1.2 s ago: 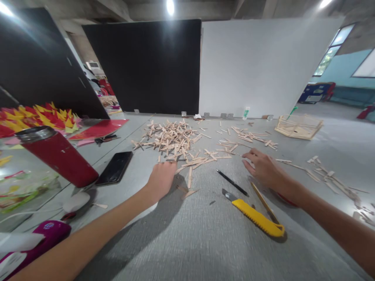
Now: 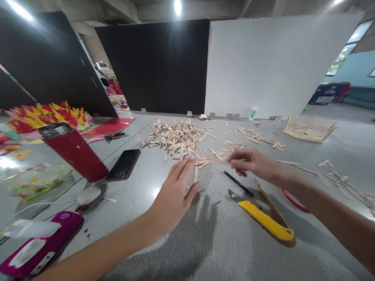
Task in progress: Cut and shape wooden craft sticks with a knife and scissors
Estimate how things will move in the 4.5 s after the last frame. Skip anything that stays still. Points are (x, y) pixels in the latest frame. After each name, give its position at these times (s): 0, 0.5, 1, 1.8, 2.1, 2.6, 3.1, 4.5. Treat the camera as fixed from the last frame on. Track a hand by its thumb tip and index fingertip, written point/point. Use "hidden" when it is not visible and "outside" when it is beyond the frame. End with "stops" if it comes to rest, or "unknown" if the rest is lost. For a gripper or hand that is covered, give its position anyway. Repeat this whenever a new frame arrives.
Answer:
plain wooden craft stick: (225, 162) (207, 192) (212, 214) (210, 225) (204, 216) (201, 212) (201, 209) (207, 208)
black pencil: (238, 183) (238, 183) (238, 183) (239, 182) (234, 177) (229, 198) (227, 195) (234, 193)
yellow utility knife: (262, 219) (262, 219) (262, 219) (262, 219) (262, 219) (250, 205) (242, 197) hidden
left hand: (195, 180)/(197, 161) (208, 196)/(212, 199) (214, 211)/(211, 223) (203, 230)/(206, 230) (197, 234)/(201, 221) (206, 237)/(205, 222) (209, 236)/(205, 218) (211, 234)/(209, 222)
right hand: (225, 163)/(227, 167) (218, 192)/(218, 189) (219, 220)/(221, 224) (237, 183)/(230, 176) (237, 176)/(238, 172) (204, 208)/(212, 215) (205, 199)/(219, 211) (208, 195)/(219, 203)

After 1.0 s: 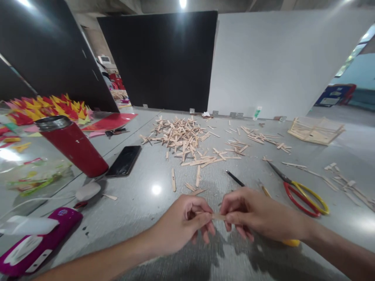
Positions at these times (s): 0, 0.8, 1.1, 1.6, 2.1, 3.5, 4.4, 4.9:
plain wooden craft stick: (216, 216) (213, 227) (206, 217) (203, 214) (203, 210) (209, 209) stops
black pencil: (236, 179) (242, 183) (237, 178) (232, 199) (229, 196) (239, 195) (243, 200) (238, 199)
yellow utility knife: (281, 237) (281, 237) (281, 237) (264, 216) (251, 202) hidden (272, 208) (272, 208)
left hand: (218, 213)/(214, 225) (205, 232)/(208, 231) (199, 236)/(203, 222) (208, 240)/(207, 223) (211, 239)/(207, 220) (213, 236)/(211, 223) (216, 241)/(216, 224) (206, 242)/(212, 231)
right hand: (223, 223)/(225, 227) (239, 184)/(233, 177) (240, 176)/(241, 173) (206, 210)/(215, 217) (207, 200)/(222, 213) (211, 196)/(222, 204) (213, 199)/(230, 216) (211, 202)/(232, 215)

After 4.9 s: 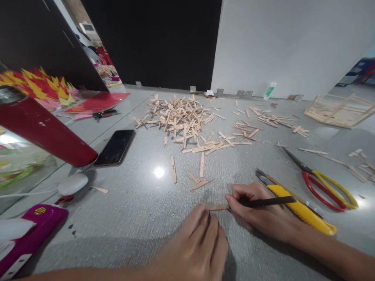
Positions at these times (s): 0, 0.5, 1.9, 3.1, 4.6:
left hand: (214, 243)/(220, 230) (218, 242)/(220, 229) (217, 239)/(221, 223) stops

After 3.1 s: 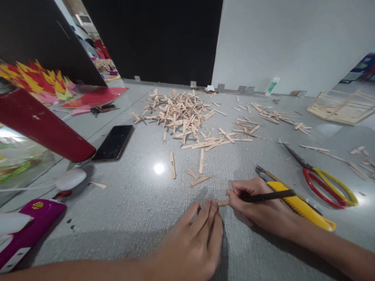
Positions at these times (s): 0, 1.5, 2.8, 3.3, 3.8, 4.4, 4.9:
black pencil: (263, 197) (261, 194) (260, 193) stops
right hand: (225, 195)/(245, 209) (223, 191)/(240, 208) stops

